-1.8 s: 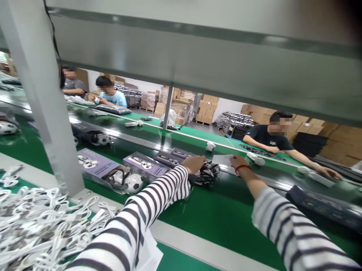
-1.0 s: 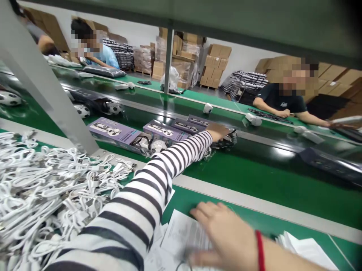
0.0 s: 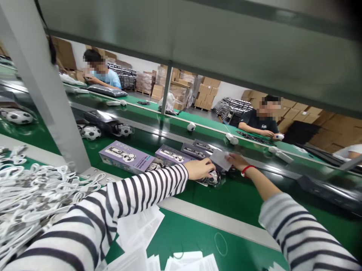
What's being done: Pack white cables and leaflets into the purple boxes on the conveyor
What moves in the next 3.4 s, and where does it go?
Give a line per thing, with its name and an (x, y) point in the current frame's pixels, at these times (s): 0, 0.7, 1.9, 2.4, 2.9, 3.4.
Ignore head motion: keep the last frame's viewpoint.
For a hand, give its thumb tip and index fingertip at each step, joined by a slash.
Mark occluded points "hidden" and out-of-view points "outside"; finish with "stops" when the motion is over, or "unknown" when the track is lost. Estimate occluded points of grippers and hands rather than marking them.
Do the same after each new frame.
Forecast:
coiled white cable: hidden hidden (99, 270) outside (163, 237) (236, 181)
left hand: (211, 176)/(214, 170) (184, 225)/(191, 217) unknown
right hand: (226, 156)/(224, 160) (229, 157)/(232, 152) (239, 178)/(240, 177) outside outside (306, 263)/(296, 268)

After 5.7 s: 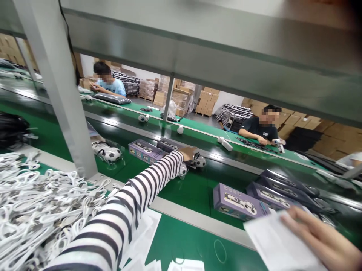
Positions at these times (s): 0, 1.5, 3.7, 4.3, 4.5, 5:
purple product box: (150, 154) (150, 154) (212, 176) (223, 179) (226, 181) (234, 182)
left hand: (193, 156)/(197, 149) outside/(192, 270) (194, 164)/(191, 155) (203, 174)/(203, 166) (206, 174)/(205, 167) (212, 176)/(212, 169)
right hand: (281, 221)/(283, 230) outside (230, 181)/(235, 189) (254, 187)/(248, 185) (249, 184)/(245, 184) (252, 193)/(250, 196)

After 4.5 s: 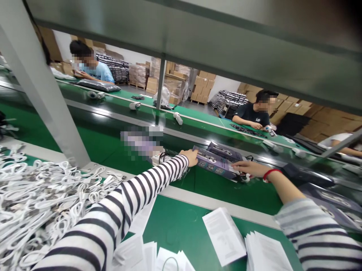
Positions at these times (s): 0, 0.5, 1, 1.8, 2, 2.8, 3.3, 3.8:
white folded leaflet: (225, 236) (225, 236) (225, 236) (225, 236) (225, 236) (252, 211) (254, 186) (229, 177)
coiled white cable: hidden hidden hidden (112, 255) (112, 255) (145, 253) (218, 179) hidden
purple product box: (215, 163) (222, 164) (230, 167) (239, 170) (252, 182) stops
left hand: (198, 159)/(198, 152) (204, 160)/(204, 154) (208, 168)/(214, 160) (211, 171)/(216, 166) (159, 233)/(168, 225) (141, 239)/(145, 234) (220, 173)/(218, 173) (222, 169)/(223, 170)
right hand: (237, 166)/(234, 166) (239, 173)/(238, 176) unknown

